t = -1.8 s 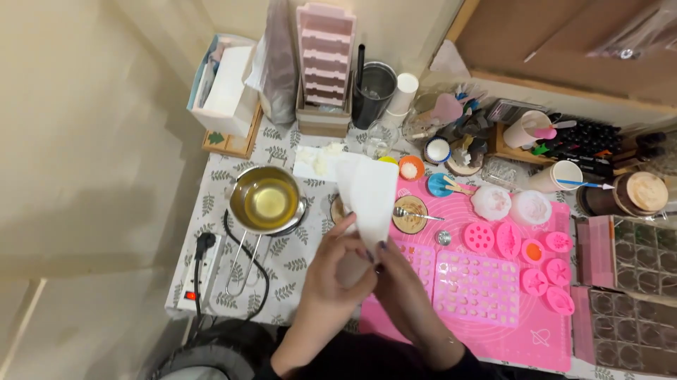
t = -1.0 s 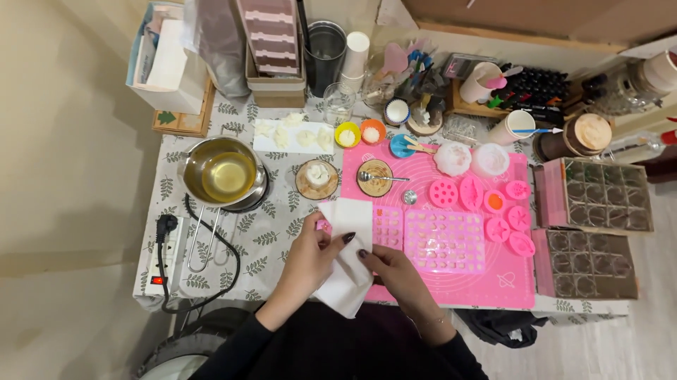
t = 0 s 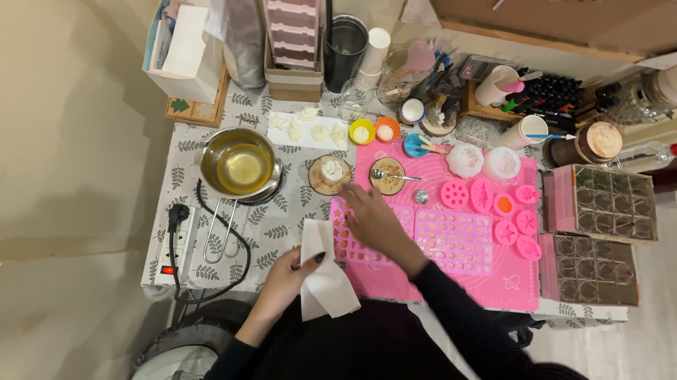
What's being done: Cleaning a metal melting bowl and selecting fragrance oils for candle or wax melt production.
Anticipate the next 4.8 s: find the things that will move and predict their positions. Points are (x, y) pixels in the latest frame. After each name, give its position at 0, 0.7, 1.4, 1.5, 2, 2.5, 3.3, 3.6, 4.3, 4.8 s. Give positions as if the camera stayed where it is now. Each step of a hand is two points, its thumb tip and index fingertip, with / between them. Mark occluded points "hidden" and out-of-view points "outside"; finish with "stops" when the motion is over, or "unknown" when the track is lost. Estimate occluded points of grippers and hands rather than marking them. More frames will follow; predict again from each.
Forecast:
white paper tissue: (324, 274) (311, 269) (332, 263) (322, 247) (309, 219) (345, 186) (337, 176) (339, 184) (342, 207) (340, 202)
small glass beaker: (331, 171) (331, 173) (334, 172) (332, 171) (337, 167) (355, 169) (357, 176) (358, 185) (353, 198) (351, 193)
crumpled green-stained tissue wad: (332, 169) (332, 171) (331, 173) (330, 172) (333, 172) (347, 176) (349, 178) (357, 192) (351, 206) (345, 196)
left hand: (319, 258)/(322, 256) (305, 257)/(304, 250) (322, 259)/(333, 252) (317, 265)/(325, 248) (320, 245)/(306, 214) (321, 189)/(331, 156) (315, 178)/(334, 172) (320, 178)/(344, 177) (325, 181)/(360, 176) (322, 178)/(357, 171)
right hand: (349, 218)/(341, 193) (342, 191)/(339, 177) (353, 181)/(332, 148) (348, 184)/(322, 151) (348, 180)/(338, 148) (377, 179)/(373, 150) (382, 198)/(369, 154) (380, 213)/(358, 162) (372, 241)/(349, 192) (375, 245)/(364, 202)

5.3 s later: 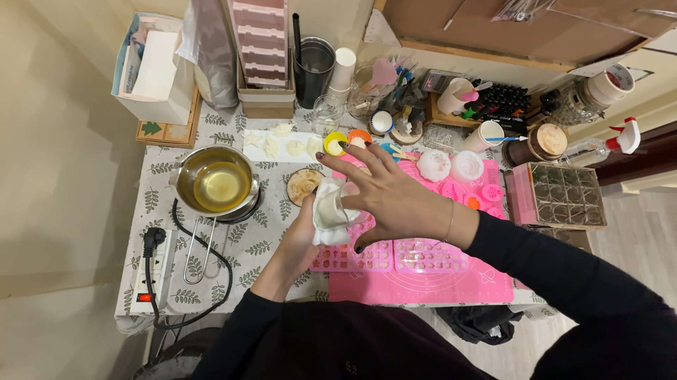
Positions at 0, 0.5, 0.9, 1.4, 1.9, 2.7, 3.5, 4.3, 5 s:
white paper tissue: (329, 217) (324, 211) (338, 219) (338, 212) (347, 197) (354, 201) (345, 223) (534, 323) (563, 329)
small glass beaker: (338, 208) (333, 202) (347, 212) (348, 213) (357, 214) (364, 217) (355, 214) (536, 318) (558, 326)
crumpled green-stained tissue wad: (332, 209) (325, 205) (338, 216) (341, 213) (350, 214) (364, 215) (447, 229) (498, 369) hidden
black trash bag: (478, 324) (478, 324) (478, 324) (478, 324) (478, 324) (478, 324) (478, 324) (478, 324) (444, 314)
left hand: (313, 192)/(347, 186) (306, 192)/(342, 190) (326, 194)/(357, 194) (325, 198)/(351, 200) (334, 203)/(339, 185) (337, 203)/(351, 195) (328, 206)/(350, 205) (535, 301)/(545, 322) (560, 320)/(566, 339)
right hand: (366, 252)/(350, 215) (359, 257)/(344, 205) (366, 254)/(358, 218) (360, 261)/(347, 223) (367, 259)/(344, 222) (382, 242)/(358, 215) (462, 247)/(447, 224) (498, 373)/(495, 368) (447, 336)/(446, 354)

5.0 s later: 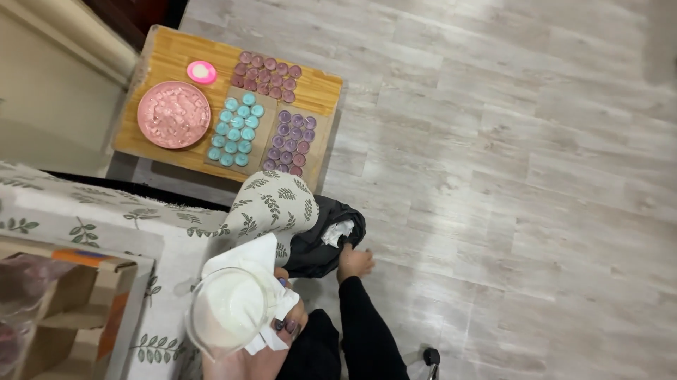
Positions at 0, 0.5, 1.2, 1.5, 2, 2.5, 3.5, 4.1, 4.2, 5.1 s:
white paper tissue: (252, 283) (215, 324) outside outside hidden hidden hidden hidden hidden hidden
small glass beaker: (230, 310) (196, 352) outside outside hidden hidden hidden hidden hidden hidden
black trash bag: (324, 236) (345, 269) outside stops
left hand: (228, 286)/(276, 281) (185, 325)/(254, 304) outside outside unknown
right hand: (349, 245)/(370, 252) (397, 291)/(396, 293) (130, 337)/(128, 314) outside unknown

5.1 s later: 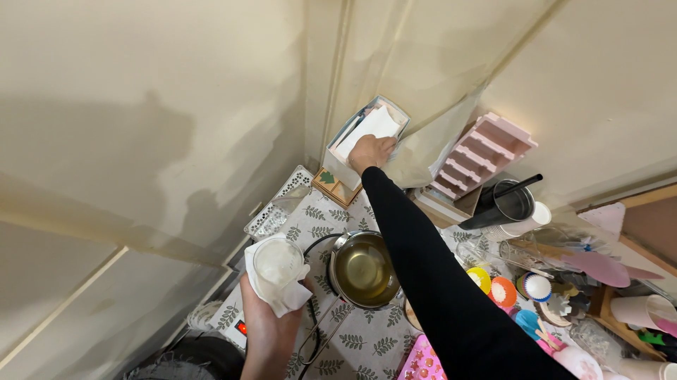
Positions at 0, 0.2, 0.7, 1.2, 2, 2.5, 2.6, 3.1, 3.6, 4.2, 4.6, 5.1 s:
white paper tissue: (278, 277) (274, 277) (302, 288) (412, 337) outside outside outside outside outside outside outside outside
small glass beaker: (278, 263) (274, 262) (308, 271) (416, 349) outside outside outside outside outside outside outside outside
white paper tissue: (370, 128) (371, 124) (419, 131) outside outside outside outside outside outside outside outside outside
left hand: (251, 265)/(277, 250) (246, 269)/(269, 253) (276, 271)/(306, 249) (400, 319)/(424, 327) outside outside outside outside outside outside outside outside
right hand: (364, 147)/(370, 146) (367, 135)/(373, 130) (461, 146)/(460, 110) outside outside outside outside outside outside outside outside outside

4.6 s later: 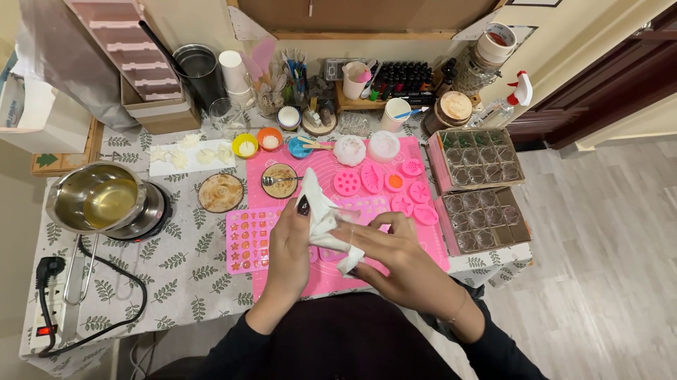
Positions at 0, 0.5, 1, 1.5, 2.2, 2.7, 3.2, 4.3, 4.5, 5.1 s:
white paper tissue: (316, 208) (304, 223) (324, 238) (308, 229) (262, 242) (220, 220) (211, 216) (187, 156) (163, 176) (162, 186)
small glass beaker: (340, 227) (336, 237) (340, 249) (333, 238) (287, 249) (261, 232) (254, 230) (227, 167) (226, 167) (220, 168)
white paper tissue: (341, 245) (338, 254) (331, 260) (333, 250) (280, 262) (262, 244) (259, 237) (237, 167) (231, 161) (229, 161)
left hand: (301, 214)/(309, 195) (304, 239)/(303, 214) (310, 220)/(335, 240) (300, 243)/(310, 221) (259, 219)/(291, 233) (226, 229)/(243, 215) (225, 229)/(246, 211) (203, 164)/(206, 156) (205, 180)/(185, 159) (210, 189)/(176, 164)
right hand: (357, 275)/(336, 233) (332, 275)/(322, 253) (349, 266)/(325, 257) (331, 279)/(318, 260) (301, 269)/(280, 261) (266, 273)/(250, 256) (256, 246)/(260, 261) (243, 180)/(231, 175) (241, 156)/(232, 165) (235, 152)/(225, 160)

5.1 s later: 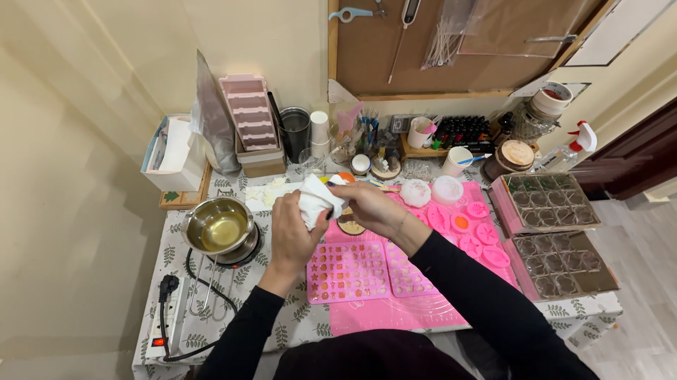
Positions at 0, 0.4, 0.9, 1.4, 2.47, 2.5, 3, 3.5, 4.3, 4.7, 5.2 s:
white paper tissue: (312, 204) (312, 207) (309, 210) (288, 203) (273, 229) (278, 228) (288, 290) (299, 280) stops
small glass beaker: (325, 199) (323, 199) (329, 209) (314, 206) (313, 219) (318, 217) (304, 224) stops
white paper tissue: (331, 194) (336, 188) (336, 209) (324, 202) (331, 215) (333, 216) (380, 214) (355, 225) (360, 247) (373, 266) (403, 308)
left hand: (325, 214)/(300, 193) (295, 203)/(316, 197) (298, 198)/(321, 198) (280, 207)/(290, 206) (256, 235)/(277, 222) (265, 233)/(283, 222) (292, 313)/(257, 293) (351, 239)/(357, 246) (355, 249)/(356, 245) (350, 270)/(354, 264) (368, 334)/(371, 324)
right hand: (337, 187)/(327, 193) (340, 192)/(337, 195) (346, 214)/(330, 191) (318, 205)/(320, 192) (335, 221)/(334, 200) (341, 221)/(339, 199) (402, 227)/(390, 201) (380, 236)/(369, 207) (376, 241)/(362, 240) (385, 257)/(372, 250) (464, 299)/(442, 295)

